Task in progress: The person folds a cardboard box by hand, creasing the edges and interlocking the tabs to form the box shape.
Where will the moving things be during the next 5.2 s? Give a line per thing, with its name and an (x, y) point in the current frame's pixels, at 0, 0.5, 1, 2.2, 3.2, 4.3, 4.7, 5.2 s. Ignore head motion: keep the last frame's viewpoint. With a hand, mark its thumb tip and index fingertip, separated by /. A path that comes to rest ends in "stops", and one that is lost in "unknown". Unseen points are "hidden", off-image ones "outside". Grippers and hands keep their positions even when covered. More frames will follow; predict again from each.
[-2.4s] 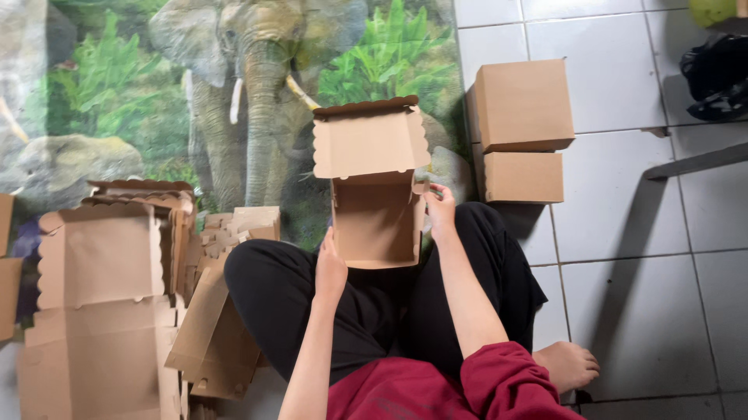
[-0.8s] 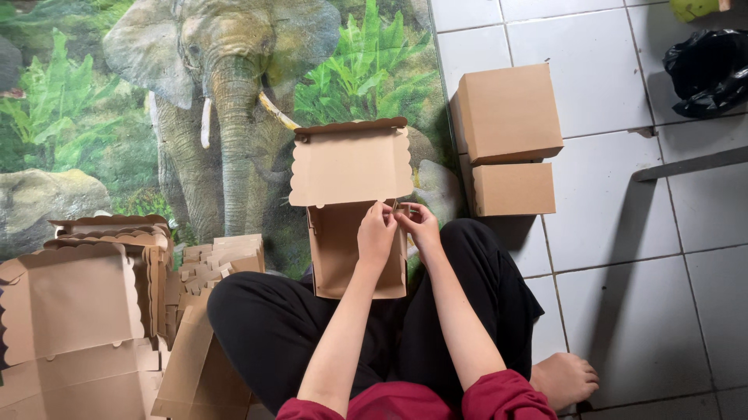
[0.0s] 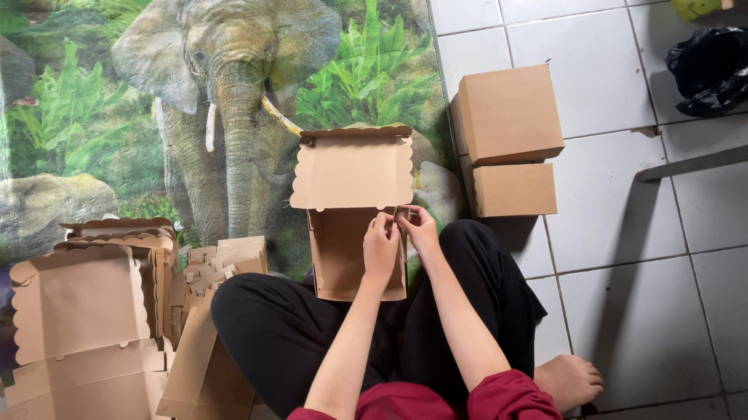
left hand: (394, 227)/(391, 222) (399, 224)/(395, 221) (390, 220)/(391, 221) (393, 221)/(395, 221) (298, 233)/(297, 227) (328, 252)/(322, 225) stops
right hand: (394, 219)/(401, 206) (399, 217)/(405, 210) (387, 219)/(403, 211) (397, 220)/(402, 221) (412, 208)/(408, 204) stops

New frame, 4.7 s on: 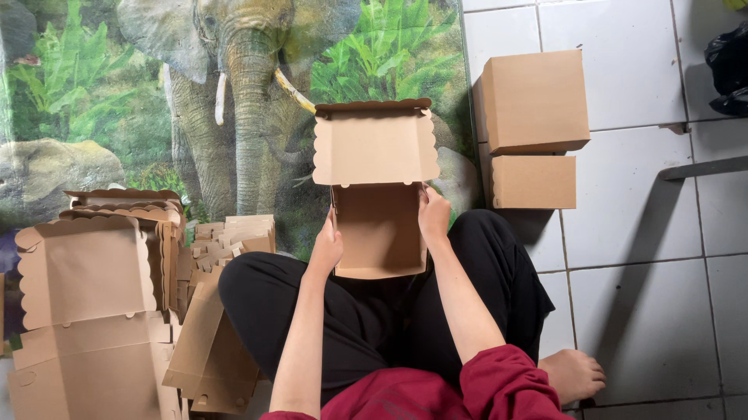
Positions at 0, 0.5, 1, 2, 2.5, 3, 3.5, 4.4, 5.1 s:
brown cardboard box with scalloped lid: (378, 188) (377, 187) (377, 187) (375, 186) (379, 178) (379, 210) (365, 204) (379, 198) (379, 198)
left hand: (337, 234)/(332, 207) (336, 229)/(331, 206) (336, 229)/(331, 207) (332, 230)/(330, 204) (333, 229)/(328, 199) (336, 230)/(326, 209) (359, 237)/(350, 228) (392, 274)/(381, 265) (380, 265)/(383, 264)
right hand: (421, 193)/(420, 190) (422, 196)/(421, 190) (416, 194)/(417, 193) (420, 176)/(424, 169) (418, 184)/(420, 172) (427, 186)/(429, 167) (435, 207)/(440, 194) (405, 250)/(401, 240) (400, 253)/(405, 248)

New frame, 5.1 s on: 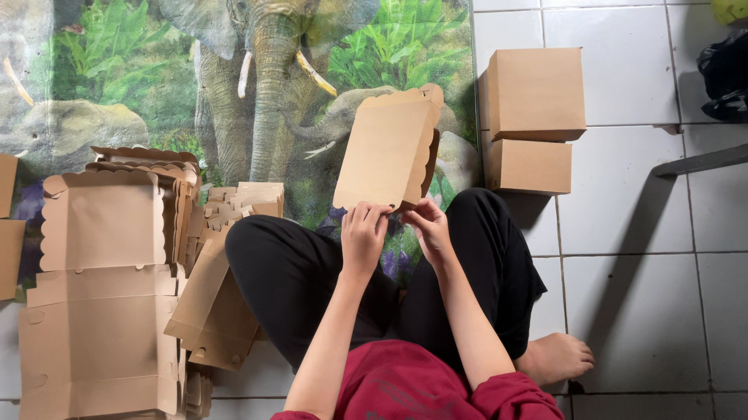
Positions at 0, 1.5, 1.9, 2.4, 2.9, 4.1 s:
left hand: (386, 214)/(389, 213) (391, 212)/(389, 214) (390, 214)/(389, 211) (392, 215)/(392, 220) (392, 213)/(395, 213) (402, 212)/(401, 212)

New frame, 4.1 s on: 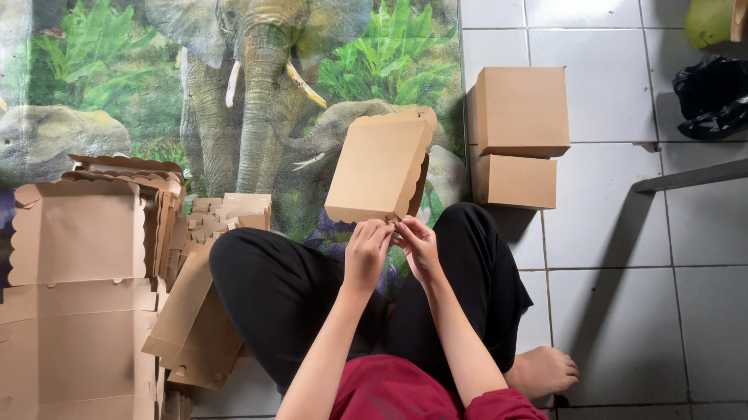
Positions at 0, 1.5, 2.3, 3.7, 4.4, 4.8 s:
brown cardboard box with scalloped lid: (380, 167) (376, 162) (372, 173) (374, 165) (355, 183) (351, 187)
left hand: (390, 230)/(390, 230) (384, 228)/(392, 201) (380, 227)/(382, 221) (296, 182)/(318, 175) (372, 230)/(371, 220) (372, 242)/(366, 240)
right hand: (398, 224)/(399, 225) (396, 215)/(394, 213) (385, 232)/(391, 224) (429, 193)/(432, 185) (398, 234)/(406, 221) (386, 231)/(387, 228)

